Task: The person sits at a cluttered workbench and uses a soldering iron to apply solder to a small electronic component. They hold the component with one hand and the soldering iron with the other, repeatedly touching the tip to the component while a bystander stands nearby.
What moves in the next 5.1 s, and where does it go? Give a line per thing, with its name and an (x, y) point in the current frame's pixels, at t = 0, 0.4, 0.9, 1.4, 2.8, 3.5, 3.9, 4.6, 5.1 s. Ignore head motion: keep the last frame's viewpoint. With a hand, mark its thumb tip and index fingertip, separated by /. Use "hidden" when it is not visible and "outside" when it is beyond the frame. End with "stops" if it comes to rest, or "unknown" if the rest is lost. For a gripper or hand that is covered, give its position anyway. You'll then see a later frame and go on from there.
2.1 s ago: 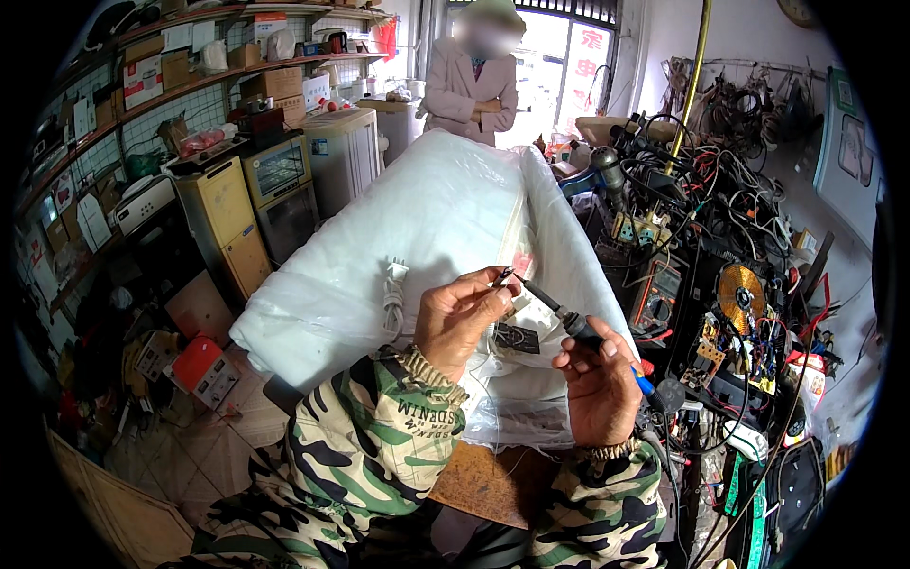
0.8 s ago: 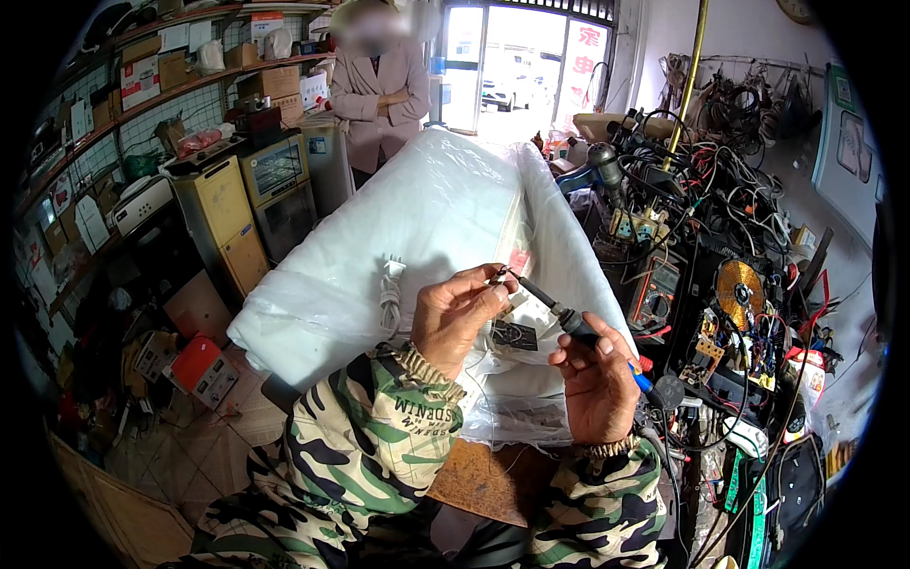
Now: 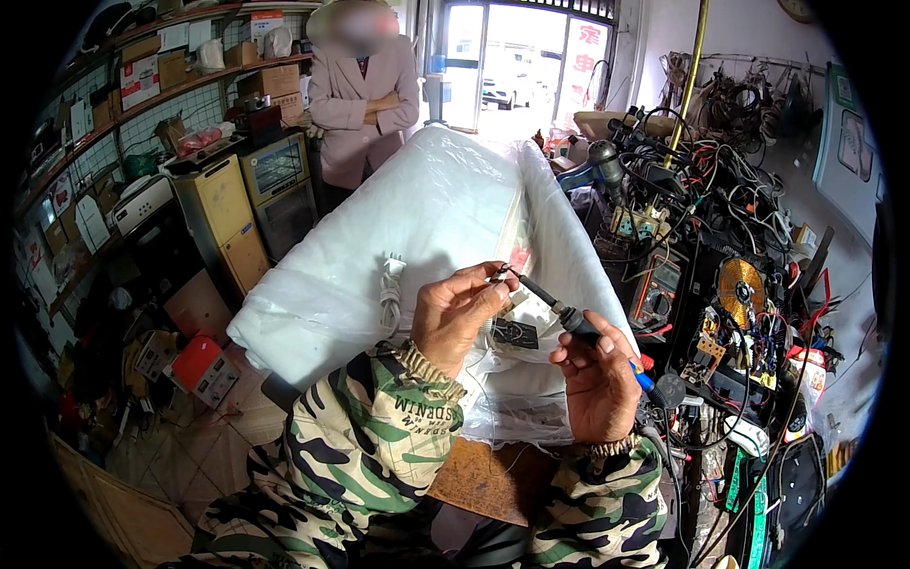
blue-handled soldering iron: (577, 323) (577, 323) (592, 321) (588, 324) (578, 324) (578, 325) (580, 326) (587, 324) (597, 315)
white cable with blue wire ends: (499, 273) (499, 273) (503, 268) (507, 278) (499, 278) (499, 279) (502, 280) (503, 273) (521, 283)
right hand: (611, 339)/(586, 316) (611, 339)/(586, 316) (627, 340)/(602, 312) (624, 339)/(599, 315) (614, 338)/(588, 315) (616, 338)/(588, 317) (616, 337)/(589, 316) (625, 338)/(600, 314) (605, 334)/(601, 303)

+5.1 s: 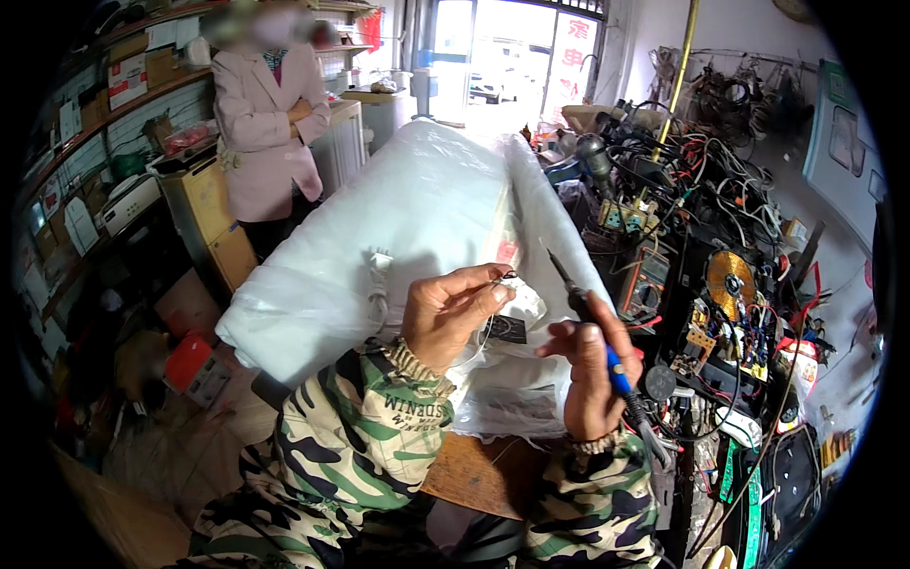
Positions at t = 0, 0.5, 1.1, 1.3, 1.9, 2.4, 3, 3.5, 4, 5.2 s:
blue-handled soldering iron: (584, 307) (583, 286) (584, 293) (577, 295) (592, 290) (616, 300) (610, 307) (584, 308) (599, 305) (634, 315)
white cable with blue wire ends: (506, 276) (530, 307) (544, 318) (538, 316) (543, 327) (522, 293) (513, 281) (536, 313) (530, 309) (527, 322)
thin silver solder wire: (483, 339) (488, 366) (494, 379) (495, 375) (499, 393) (495, 356) (487, 364) (546, 345) (544, 341) (511, 333)
left hand: (500, 292)/(507, 276) (512, 317)/(528, 309) (516, 329)/(529, 331) (507, 319)/(524, 322) (523, 337)/(536, 338) (513, 305)/(526, 302) (518, 320)/(523, 309) (536, 353)/(540, 352) (516, 345)/(523, 350) (500, 337)/(496, 350)
right hand: (592, 326)/(588, 294) (537, 319)/(575, 279) (560, 318)/(583, 285) (555, 322)/(577, 287) (558, 321)/(593, 283) (641, 327)/(631, 284) (606, 326)/(609, 293) (553, 352)/(571, 320) (564, 343)/(590, 309) (676, 319)/(647, 305)

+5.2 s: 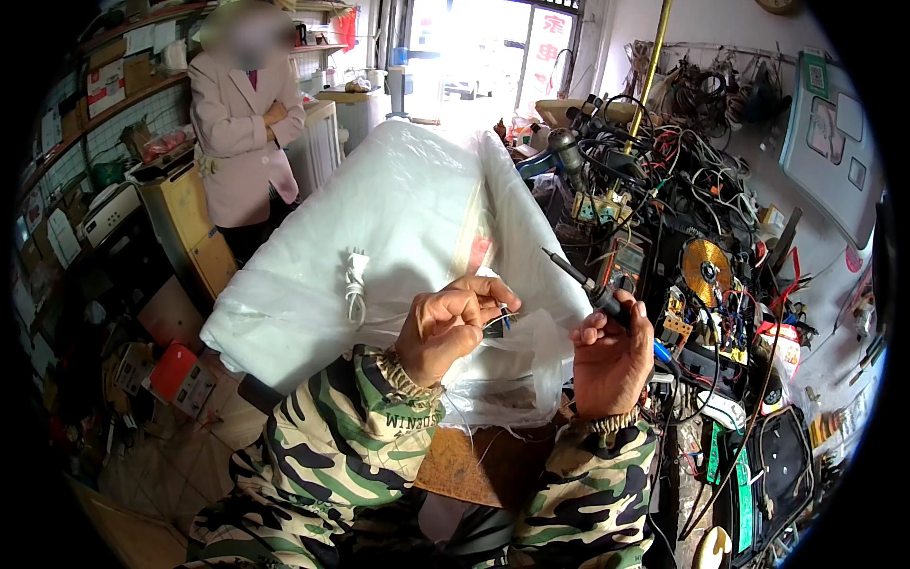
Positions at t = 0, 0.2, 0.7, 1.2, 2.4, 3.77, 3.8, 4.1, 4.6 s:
blue-handled soldering iron: (609, 304) (611, 322) (614, 333) (611, 333) (607, 335) (612, 336) (615, 335) (615, 353) (611, 366)
thin silver solder wire: (488, 326) (499, 336) stops
left hand: (477, 330)/(474, 342) (483, 349)/(477, 353) (485, 357)/(476, 355) (476, 357)/(470, 359) stops
right hand: (650, 307)/(621, 294) (648, 306)/(623, 313) (650, 308)/(625, 325) (643, 313)/(628, 320) (638, 311)/(625, 320) (650, 313)/(633, 322) (654, 314)/(637, 322) (657, 352)/(641, 346) (643, 365)/(631, 360)

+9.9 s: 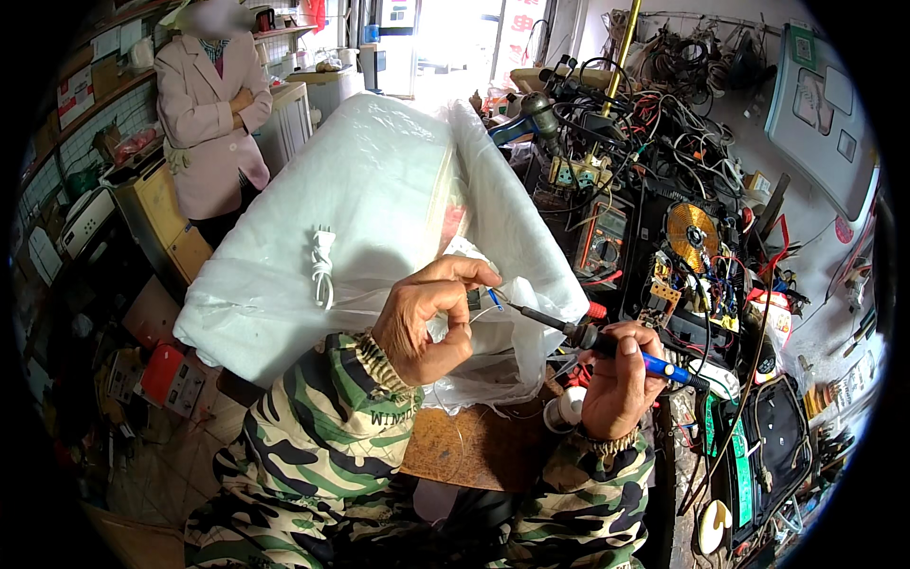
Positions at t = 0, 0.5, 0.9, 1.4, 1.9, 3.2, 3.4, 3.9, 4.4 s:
blue-handled soldering iron: (597, 340) (599, 335) (606, 336) (603, 335) (592, 307) (592, 310) (572, 317) (591, 333) (598, 325)
white cable with blue wire ends: (492, 296) (493, 297) (493, 297) (499, 301) (533, 317) (509, 313) (518, 324) (551, 328) (565, 324)
thin silver solder wire: (481, 314) (480, 316) (480, 316) (484, 320) (497, 336) (473, 441) (467, 453) (462, 466) (462, 466)
left hand: (455, 328)/(452, 331) (453, 330)/(450, 332) (453, 330)/(450, 332) (459, 335)/(452, 335) (483, 349)/(471, 356) (501, 333)/(496, 331) (514, 354)/(505, 350) (480, 288)/(481, 282) (438, 312)/(445, 284)
right hand: (629, 338)/(615, 336) (634, 336)/(620, 331) (645, 338)/(630, 330) (642, 335)/(624, 329) (554, 343)/(578, 308) (542, 350)/(581, 313) (502, 374)/(555, 320) (547, 348)/(572, 332) (551, 341)/(581, 322)

